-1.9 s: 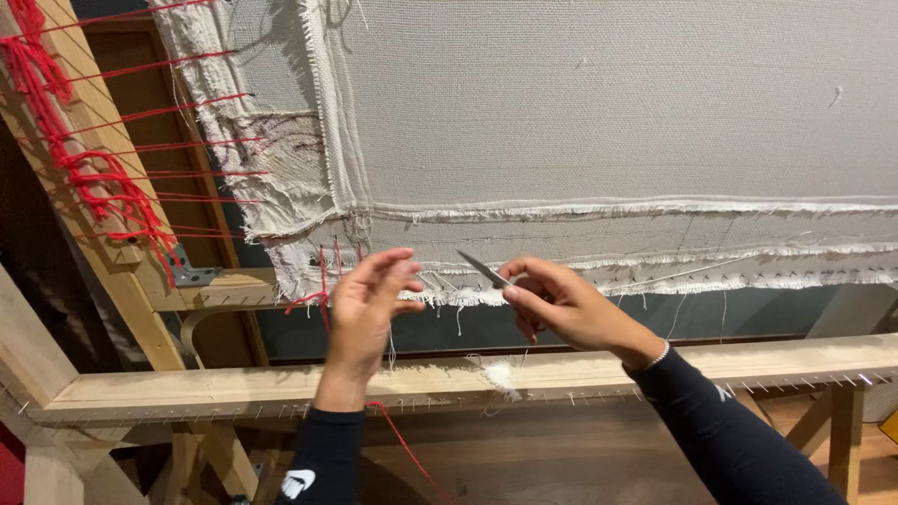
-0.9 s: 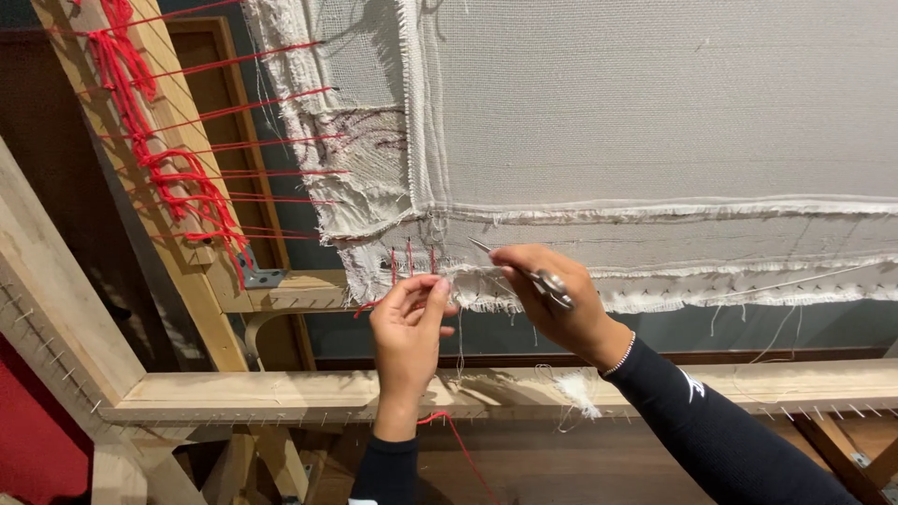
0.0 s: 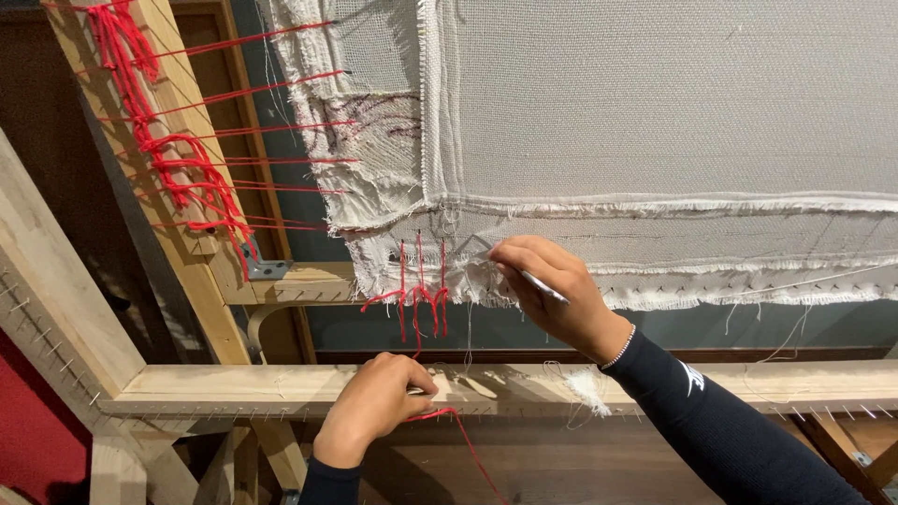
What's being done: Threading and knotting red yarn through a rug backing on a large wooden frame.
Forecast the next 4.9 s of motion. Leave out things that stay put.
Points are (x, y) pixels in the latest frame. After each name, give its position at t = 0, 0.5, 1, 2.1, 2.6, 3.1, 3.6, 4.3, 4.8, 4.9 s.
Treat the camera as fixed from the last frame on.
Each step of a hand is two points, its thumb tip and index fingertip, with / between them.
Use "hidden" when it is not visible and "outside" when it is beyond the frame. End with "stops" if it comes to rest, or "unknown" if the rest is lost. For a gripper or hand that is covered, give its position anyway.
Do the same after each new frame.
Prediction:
small metal scissors: (525, 274) (507, 280) (494, 277) (491, 273) (490, 274) (498, 271) (503, 281) (489, 281) (501, 275) (511, 276)
red yarn strand: (448, 412) (448, 412) (448, 412) (440, 410) (443, 408) (441, 322) (434, 306) (437, 330) stops
left hand: (427, 402)/(431, 387) (407, 376)/(400, 369) (377, 432)/(386, 387) (412, 421)/(417, 402) (417, 413)/(417, 400) (430, 305)/(431, 285) (441, 248)/(442, 234) (458, 236)/(454, 228) stops
right hand: (501, 271)/(494, 255) (490, 282)/(481, 258) (482, 276)/(472, 255) (483, 277)/(470, 254) (484, 277)/(468, 255) (478, 277)/(473, 255) (486, 282)/(475, 259) (482, 275)/(474, 246) (488, 275)/(478, 247) (491, 276)/(487, 251)

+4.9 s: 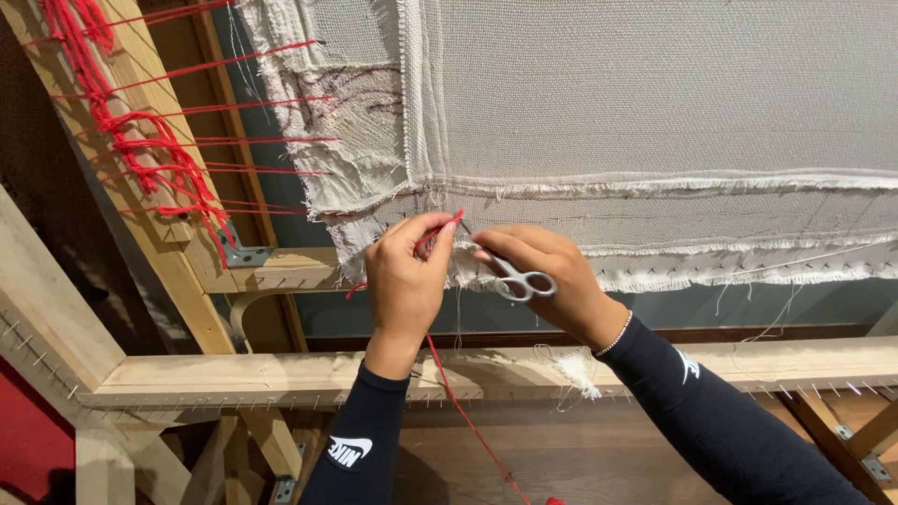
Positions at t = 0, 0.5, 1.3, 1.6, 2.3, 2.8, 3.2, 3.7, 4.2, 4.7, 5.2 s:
small metal scissors: (504, 265) (533, 250) (505, 257) (527, 257) (522, 254) stops
red yarn strand: (428, 325) (429, 334) (431, 338) (432, 338) (429, 346) (431, 345) (432, 349) (432, 345) (436, 343) stops
right hand: (482, 265)/(477, 238) (505, 242)/(502, 229) (476, 245)/(477, 231) (495, 247)/(496, 236) (494, 243)/(495, 234) (484, 247)/(485, 234) stops

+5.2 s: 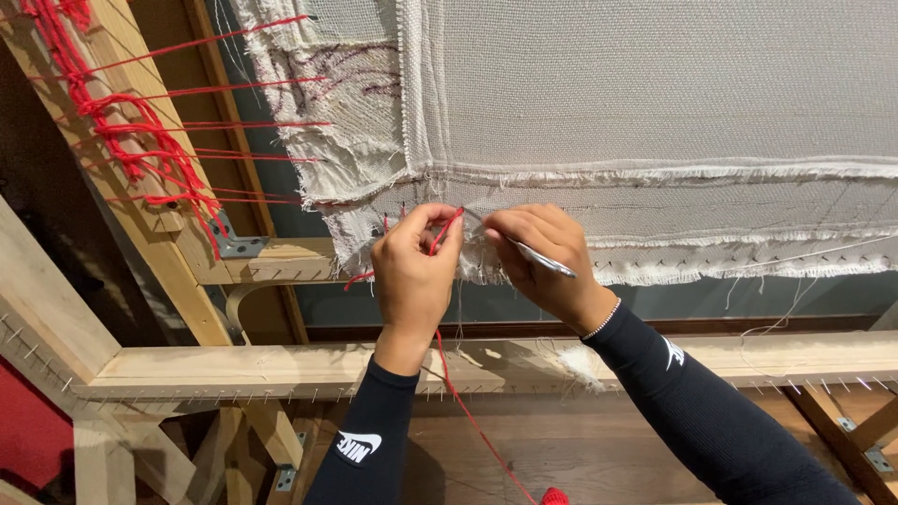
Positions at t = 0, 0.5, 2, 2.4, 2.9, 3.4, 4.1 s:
small metal scissors: (522, 248) (531, 241) (525, 240) (562, 325) (500, 363) (505, 357) (505, 357)
red yarn strand: (438, 331) (439, 330) (444, 334) (450, 321) (448, 319) (449, 314) (448, 294)
left hand: (458, 220)/(451, 214) (460, 221)/(455, 212) (462, 219)/(451, 202) (457, 221)/(448, 202) (456, 217)/(447, 203) (456, 214)/(447, 199) (454, 207)/(446, 192)
right hand: (489, 232)/(491, 224) (493, 230)/(496, 223) (490, 229)/(493, 220) (536, 294)/(532, 283) (519, 365)/(508, 349) (490, 261)/(472, 262) (506, 280)/(489, 281)

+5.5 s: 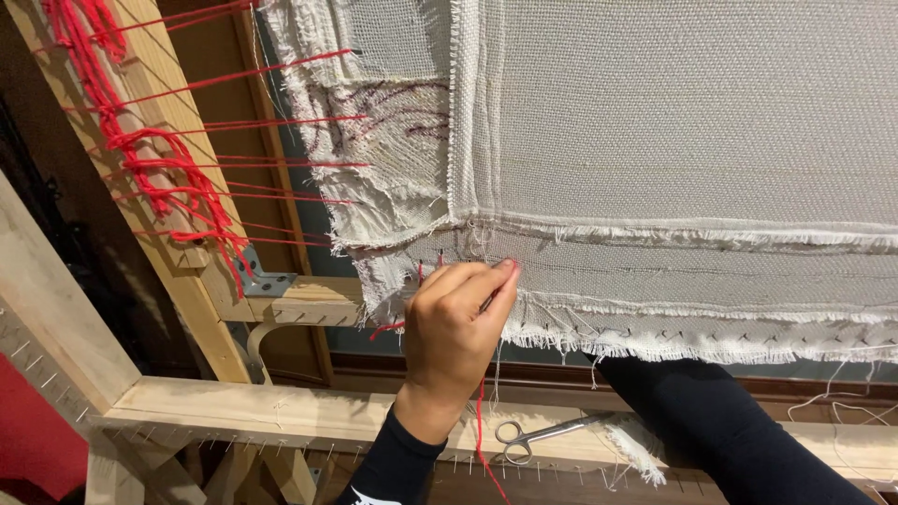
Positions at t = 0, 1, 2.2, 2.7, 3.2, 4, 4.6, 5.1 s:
small metal scissors: (542, 433) (542, 433) (542, 433) (542, 433) (542, 433) (542, 433) (519, 458) (541, 463)
red yarn strand: (481, 386) (495, 324) (515, 398) (517, 392) (527, 398) (505, 381) stops
left hand: (515, 277)/(510, 264) (503, 316)/(500, 298) (512, 397)/(508, 377) (509, 398)/(507, 390) (523, 435)/(521, 445) (499, 393)/(513, 380) (498, 402)/(504, 383) (493, 403)/(501, 382)
right hand: (554, 369)/(532, 362) (525, 348)/(506, 338) outside/(516, 501) (553, 444)/(546, 424) (550, 427)/(541, 400) outside/(544, 485) outside outside/(545, 504)

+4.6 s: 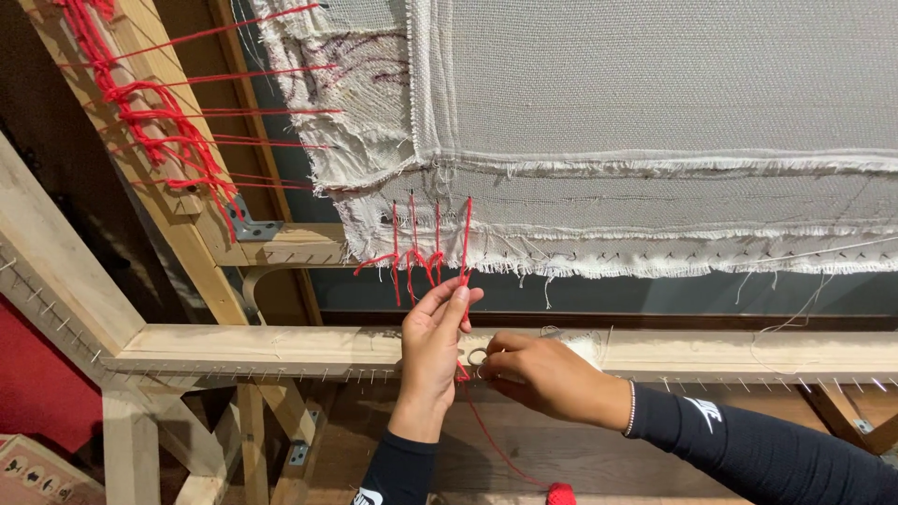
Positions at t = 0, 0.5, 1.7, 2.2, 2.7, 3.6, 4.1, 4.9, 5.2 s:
small metal scissors: (494, 361) (511, 360) (547, 318) (538, 310) (530, 309) (529, 297) (527, 297) (539, 314) (550, 337)
left hand: (463, 291)/(469, 280) (458, 292)/(466, 278) (442, 286)/(464, 275) (442, 287)/(462, 286) (447, 291)/(462, 289) (448, 286)/(466, 285) (450, 290)/(470, 291) (443, 288)/(466, 292) (442, 287)/(467, 291)
right hand: (494, 390)/(485, 373) (521, 361)/(499, 356) (591, 326)/(591, 328) (563, 342)/(570, 348) (549, 337)/(574, 343) (545, 320)/(572, 334) (545, 323)/(572, 334) (577, 341)/(579, 338) (590, 349)/(578, 333)

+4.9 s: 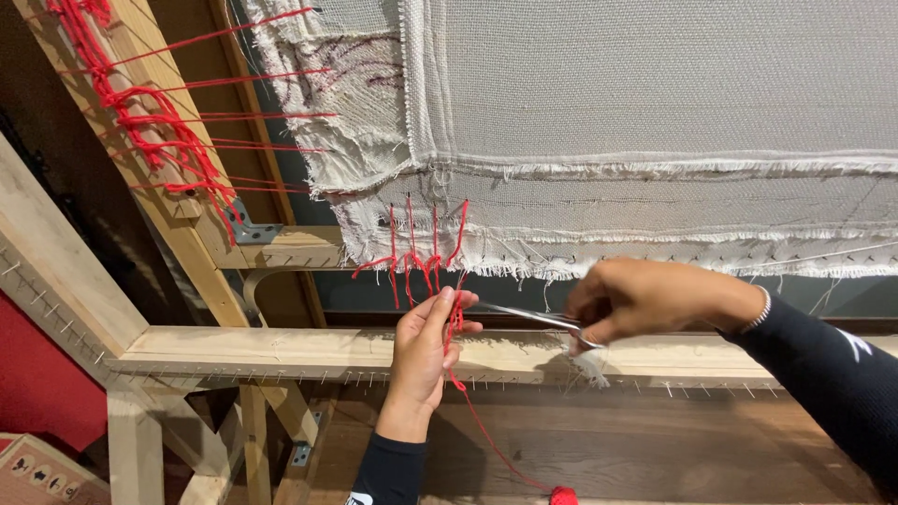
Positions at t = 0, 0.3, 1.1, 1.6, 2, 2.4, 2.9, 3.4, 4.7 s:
small metal scissors: (540, 318) (552, 342) (522, 350) stops
red yarn strand: (459, 285) (456, 289) (450, 282) (480, 243) (483, 247) (484, 243) (480, 246) stops
left hand: (444, 292)/(468, 296) (443, 291)/(469, 295) (448, 301)/(449, 284) (454, 299)/(452, 295) (456, 299)/(454, 296) (468, 302)/(465, 299) (464, 291)/(466, 292) (460, 285)/(464, 290) (463, 285)/(457, 280)
right hand: (579, 347)/(581, 343) (593, 354)/(581, 338) (462, 268)/(446, 249) (483, 275)/(483, 256) (504, 250)/(491, 242) (485, 253)/(483, 266) (483, 258)/(484, 280) (484, 276)/(483, 285) (481, 282)/(482, 267)

